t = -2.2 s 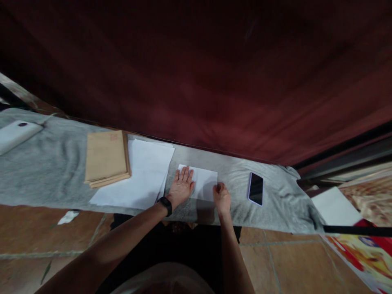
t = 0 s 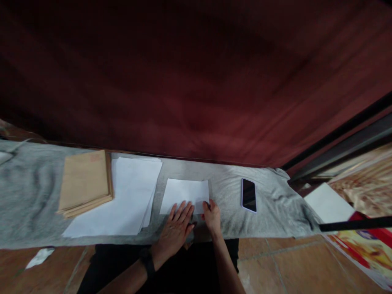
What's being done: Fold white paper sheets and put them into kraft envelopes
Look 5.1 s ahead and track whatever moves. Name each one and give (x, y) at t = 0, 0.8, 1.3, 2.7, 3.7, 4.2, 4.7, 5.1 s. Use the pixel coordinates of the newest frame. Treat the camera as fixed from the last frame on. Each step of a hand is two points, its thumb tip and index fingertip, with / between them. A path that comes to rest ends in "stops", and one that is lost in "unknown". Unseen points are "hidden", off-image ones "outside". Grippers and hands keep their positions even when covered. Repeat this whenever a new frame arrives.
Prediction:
folded white paper sheet: (186, 196) (188, 197) (189, 196) (190, 199) (187, 204) (186, 205) (184, 200) (185, 204)
left hand: (192, 225)/(195, 209) (184, 201)/(179, 188) (185, 199)/(182, 186) (176, 203)/(170, 192) (174, 200)/(171, 191) unknown
right hand: (205, 202)/(203, 206) (204, 202)/(203, 206) (204, 202)/(203, 205) (185, 224)/(178, 216) (194, 213)/(198, 199) (203, 215)/(205, 200) (195, 222)/(186, 210) (201, 226)/(189, 215)

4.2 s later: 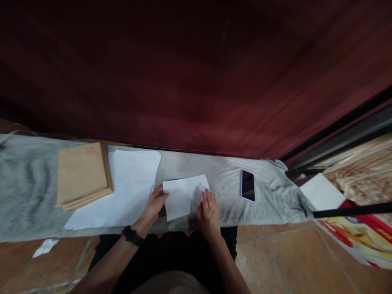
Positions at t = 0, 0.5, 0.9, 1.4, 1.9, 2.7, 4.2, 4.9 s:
folded white paper sheet: (186, 196) (184, 191) (186, 195) (188, 189) (190, 186) stops
right hand: (203, 205)/(205, 192) (196, 213)/(186, 201) (201, 216)/(190, 206) (202, 210)/(196, 206) (204, 198)/(201, 200) (204, 193)/(202, 196) (189, 195)/(190, 182) (198, 195)/(201, 183)

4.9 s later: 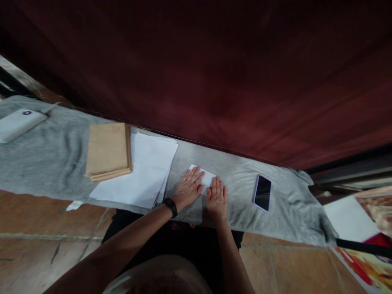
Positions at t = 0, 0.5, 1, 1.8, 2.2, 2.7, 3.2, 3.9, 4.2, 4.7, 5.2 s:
folded white paper sheet: (203, 180) (202, 180) (202, 179) (201, 180) (205, 178) (204, 183) (205, 184) (206, 184) (205, 183) (205, 190) (200, 188)
left hand: (202, 186)/(204, 174) (203, 187)/(205, 174) (202, 187)/(205, 174) (203, 186)/(205, 174) (201, 187)/(207, 173) (205, 196)/(216, 186) (203, 197)/(210, 185) (203, 196)/(207, 183) (197, 192)/(205, 184) (190, 189)/(203, 179) (193, 183)/(190, 175)
right hand: (210, 191)/(214, 179) (210, 189)/(213, 178) (207, 188)/(210, 178) (214, 177)/(214, 173) (217, 175)/(216, 175) (216, 197)/(210, 193) (213, 194)/(208, 184) (213, 191)/(218, 181) (217, 190)/(219, 181) (218, 190)/(214, 189) (217, 190)/(215, 190)

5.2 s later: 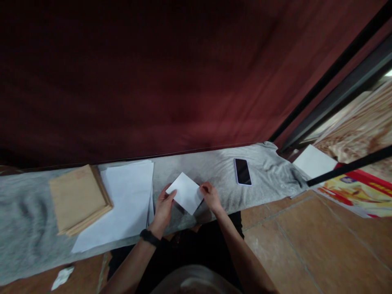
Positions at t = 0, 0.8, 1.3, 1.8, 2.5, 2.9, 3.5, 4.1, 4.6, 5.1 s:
left hand: (176, 191)/(173, 186) (174, 187)/(172, 187) (173, 187)/(172, 190) (172, 186)/(173, 188) (194, 199)/(194, 188) (194, 201)/(193, 187) (184, 200)/(178, 186) (178, 191)/(175, 181) (175, 188)/(175, 187) (176, 184)/(176, 186)
right hand: (201, 188)/(200, 189) (199, 194)/(198, 194) (200, 195)/(196, 192) (202, 194)/(200, 186) (201, 194)/(202, 184) (194, 194)/(192, 185) (196, 196)/(199, 183) (197, 196)/(199, 183) (197, 196)/(200, 183) (189, 205)/(187, 188)

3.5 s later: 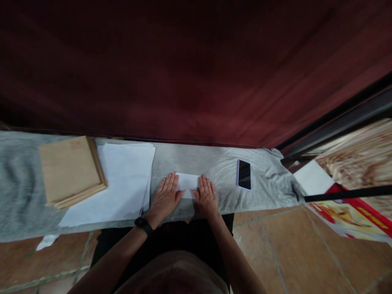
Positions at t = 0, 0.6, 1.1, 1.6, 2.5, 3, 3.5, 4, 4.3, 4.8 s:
left hand: (181, 192)/(178, 177) (177, 183)/(176, 171) (175, 178)/(175, 177) (178, 176)/(177, 177) (176, 184)/(178, 179) (173, 184)/(173, 180) unknown
right hand: (195, 191)/(200, 178) (195, 191)/(200, 179) (196, 191)/(200, 179) (187, 199)/(187, 182) (193, 187)/(192, 176) (183, 188)/(187, 176) (192, 184)/(193, 173) (194, 176)/(190, 175) (184, 189)/(183, 178) (186, 192)/(185, 178)

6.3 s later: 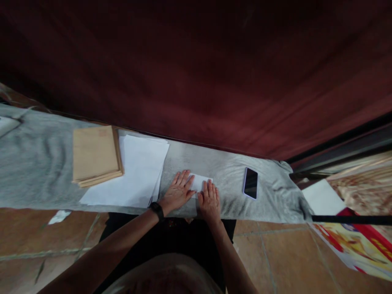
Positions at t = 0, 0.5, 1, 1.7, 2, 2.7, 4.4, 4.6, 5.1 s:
kraft envelope: (95, 153) (95, 153) (95, 153) (95, 153) (95, 153) (95, 153) (74, 153) (103, 161) (152, 177)
left hand: (193, 192)/(193, 178) (184, 194)/(193, 187) (188, 182)/(189, 184) (183, 179)/(186, 170) (196, 194)/(196, 180) (194, 198)/(194, 182) (72, 170)/(65, 177) (113, 181)/(100, 187) (166, 200)/(161, 203)
right hand: (201, 195)/(205, 183) (198, 203)/(205, 187) (212, 190)/(209, 188) (192, 191)/(195, 180) (192, 193)/(194, 180) (206, 195)/(207, 183) (190, 198)/(194, 185) (192, 196)/(194, 184) (174, 189)/(173, 186)

